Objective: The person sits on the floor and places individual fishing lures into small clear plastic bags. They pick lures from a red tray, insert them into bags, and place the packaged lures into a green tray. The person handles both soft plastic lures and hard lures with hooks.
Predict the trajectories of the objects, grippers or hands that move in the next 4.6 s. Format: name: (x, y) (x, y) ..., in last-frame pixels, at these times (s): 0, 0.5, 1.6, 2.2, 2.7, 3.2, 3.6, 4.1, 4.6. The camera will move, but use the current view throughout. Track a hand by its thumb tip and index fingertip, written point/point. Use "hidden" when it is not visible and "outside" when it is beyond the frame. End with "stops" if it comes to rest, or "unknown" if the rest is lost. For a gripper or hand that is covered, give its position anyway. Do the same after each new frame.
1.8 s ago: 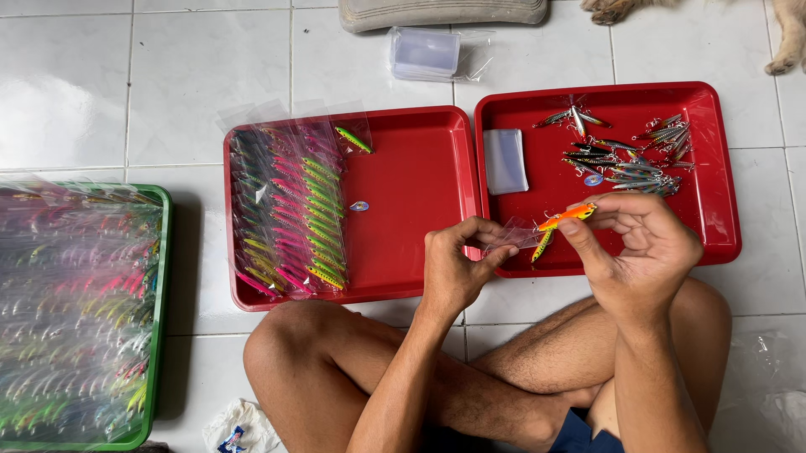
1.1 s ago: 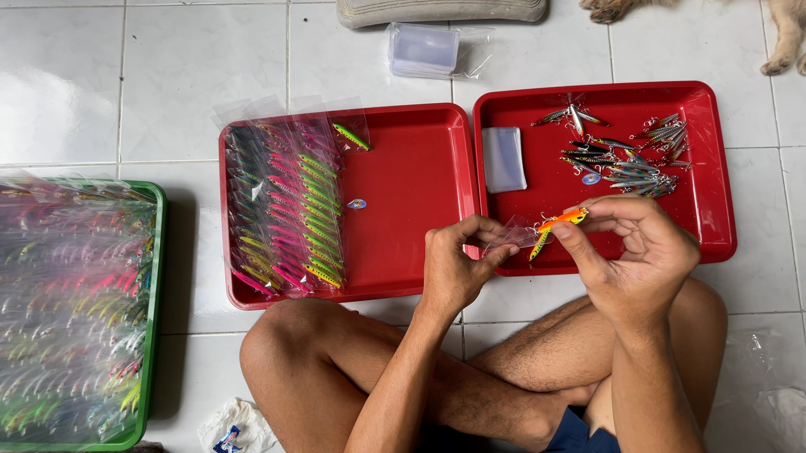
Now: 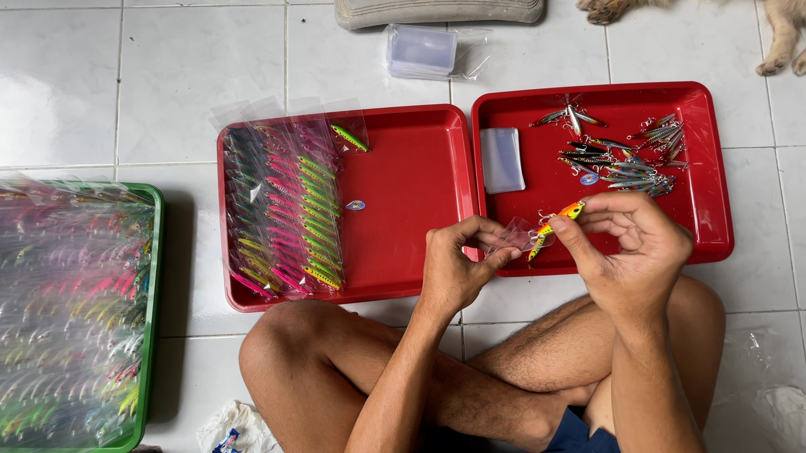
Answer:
green, yellow and orange fishing lure: (562, 218) (571, 223) (571, 220) (539, 229) (532, 233) (530, 242) (522, 240) (517, 258) (512, 255)
small clear plastic bag: (511, 238) (516, 239) (521, 243) (517, 244) (510, 262) (507, 268) (510, 268) (508, 275) (505, 273)
left hand: (521, 253)/(507, 240) (520, 254)/(508, 240) (528, 259)/(515, 243) (524, 255)/(522, 239) (530, 268)/(519, 235) (528, 271)/(523, 239) (532, 271)/(524, 243) (529, 266)/(520, 242) (524, 262)/(516, 242)
right hand: (556, 215)/(586, 204) (567, 216)/(601, 207) (563, 213)/(598, 208) (536, 224)/(544, 198) (532, 222)/(536, 202) (529, 229)/(534, 214) (518, 226)/(516, 215) (508, 235)/(507, 230) (507, 241)/(507, 224)

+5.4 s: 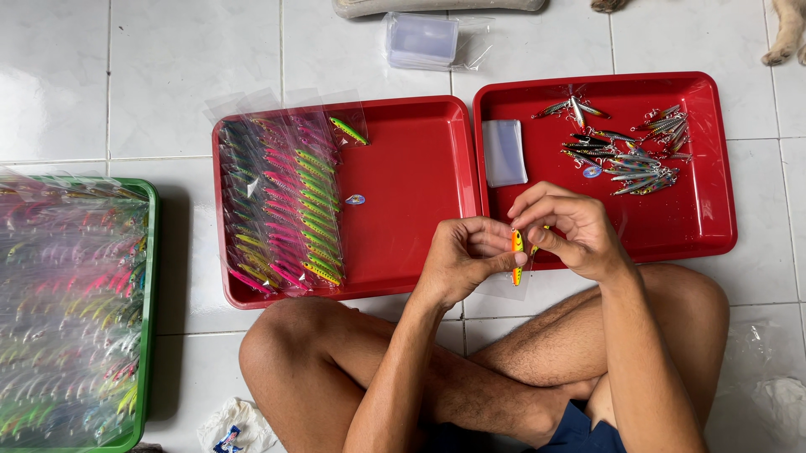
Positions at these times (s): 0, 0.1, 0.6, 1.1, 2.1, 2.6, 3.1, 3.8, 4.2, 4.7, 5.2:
green, yellow and orange fishing lure: (518, 257) (516, 263) (500, 260) (498, 234) (492, 221) (496, 206) (494, 199) (490, 219) (479, 217) (488, 224) (481, 231)
small clear plastic bag: (508, 271) (508, 273) (502, 256) (497, 225) (490, 214) (488, 203) (483, 194) (490, 214) (477, 210) (486, 213) (480, 224)
left hand: (525, 260)/(517, 237) (530, 263)/(522, 239) (516, 247)/(514, 223) (495, 211)/(490, 208) (471, 202)/(460, 194) (476, 204)/(463, 197) (470, 202)/(462, 202) (474, 202)/(461, 195) (461, 199)/(450, 184) (466, 200)/(444, 180) (476, 210)/(455, 195)
right hand: (527, 232)/(515, 228) (521, 234)/(511, 232) (504, 241)/(496, 208) (507, 236)/(504, 204) (495, 253)/(496, 208) (498, 213)/(495, 204) (509, 202)/(504, 212) (502, 209)/(497, 210) (496, 224)/(498, 217) (505, 213)/(501, 213) (488, 226)/(489, 218)

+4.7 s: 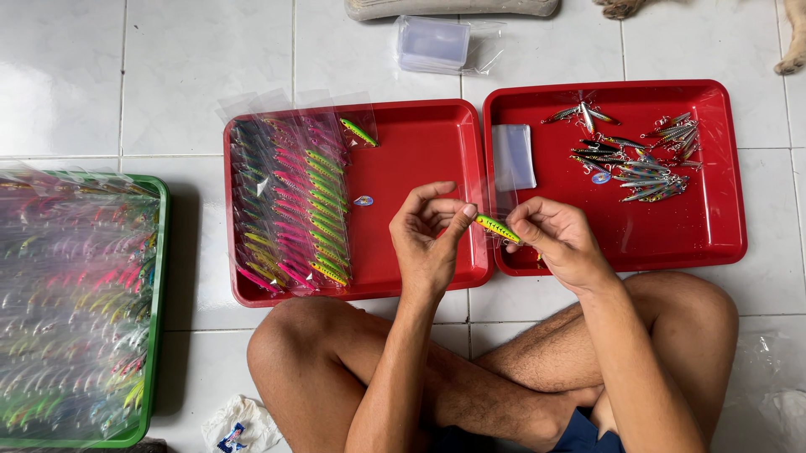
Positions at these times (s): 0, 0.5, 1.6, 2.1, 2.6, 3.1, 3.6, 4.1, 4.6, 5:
green, yellow and orange fishing lure: (497, 229) (491, 236) (356, 144) (354, 140) (349, 142) (353, 144) stops
small clear plastic bag: (496, 218) (491, 229) (358, 135) stops
left hand: (476, 204)/(455, 185) (486, 215)/(465, 200) (480, 211)/(468, 200) (480, 209)/(468, 202) (479, 211)/(468, 201) (480, 210)/(469, 202) (483, 212)/(471, 203) (475, 206)/(461, 194) (468, 198)/(451, 199) (502, 215)/(477, 199)
right hand: (515, 218)/(510, 218) (497, 231)/(498, 223) (365, 147)/(364, 131) (365, 143)/(370, 125) (357, 154)/(367, 127) (353, 159)/(367, 128) (354, 161)/(370, 126) (389, 157)/(402, 132) (523, 169)/(541, 156) (542, 180)/(539, 175)

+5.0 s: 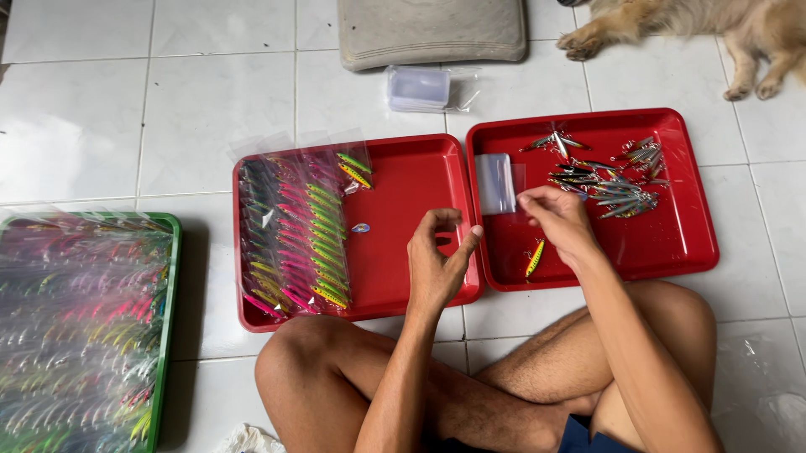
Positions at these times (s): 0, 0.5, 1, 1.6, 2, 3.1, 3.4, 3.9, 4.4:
green, yellow and orange fishing lure: (535, 258) (533, 263) (522, 242) (572, 215) (592, 231) (559, 241) (556, 241) (552, 244) (539, 245)
small clear plastic bag: (511, 191) (469, 223) (474, 251) (505, 242) (518, 254) stops
left hand: (482, 228)/(460, 216) (480, 240)/(469, 224) (477, 250)/(471, 240) (498, 255)/(491, 243) (518, 265)/(505, 256) (520, 270)/(507, 259) (520, 270)/(508, 259) (524, 271)/(509, 261) (522, 272)/(517, 255)
right hand: (521, 200)/(518, 195) (544, 268)/(530, 261) (521, 248)/(518, 237) (578, 216)/(582, 188) (598, 228)/(606, 210) (560, 241)/(568, 225) (558, 241)/(566, 225) (555, 244)/(557, 227) (543, 246)/(541, 227)

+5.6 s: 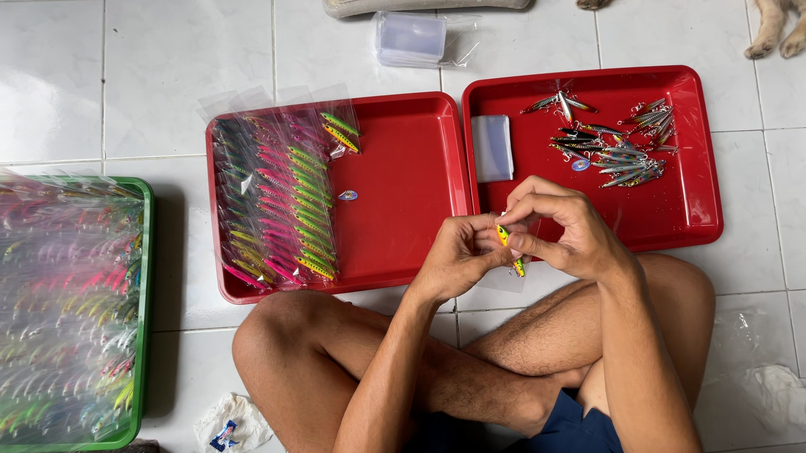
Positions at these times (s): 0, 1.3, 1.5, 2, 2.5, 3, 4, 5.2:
green, yellow and orange fishing lure: (510, 249) (495, 245) (498, 242) (489, 237) (489, 228) (485, 230) (466, 228) (333, 144)
small clear plastic bag: (502, 267) (499, 229) (500, 229) (491, 227) (493, 218) (488, 218) (467, 218) (336, 135)
left hand: (527, 251)/(526, 237) (498, 219)/(493, 216) (494, 212)/(496, 214) (487, 208)/(479, 213) (475, 198)/(470, 196) (467, 201)/(455, 179) (453, 204)/(436, 179) (438, 192)/(427, 177)
right hand: (504, 236)/(505, 228) (511, 222)/(515, 188) (515, 215)/(517, 183) (502, 206)/(498, 199) (496, 203)/(494, 197) (486, 219)/(492, 206) (473, 218)/(473, 213) (342, 153)/(345, 135)

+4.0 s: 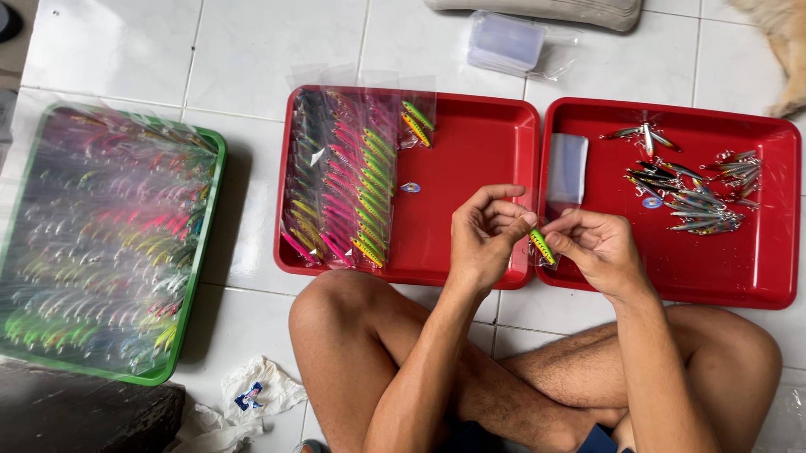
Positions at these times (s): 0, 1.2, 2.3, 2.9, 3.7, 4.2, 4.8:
green, yellow and orange fishing lure: (542, 244) (410, 134) (417, 137) (415, 133) (432, 138) stops
small clear plastic bag: (545, 234) (416, 126) (422, 128) (420, 125) (442, 129) (439, 127) (435, 126)
left hand: (538, 218)/(525, 189) (541, 203)/(528, 186) (547, 205)/(536, 189) stops
right hand: (547, 235)/(547, 230) (417, 145)/(424, 127) (421, 156)/(432, 127) (419, 152)/(429, 124) (433, 157)/(466, 116) (409, 158)/(404, 150) (412, 153)/(423, 139)

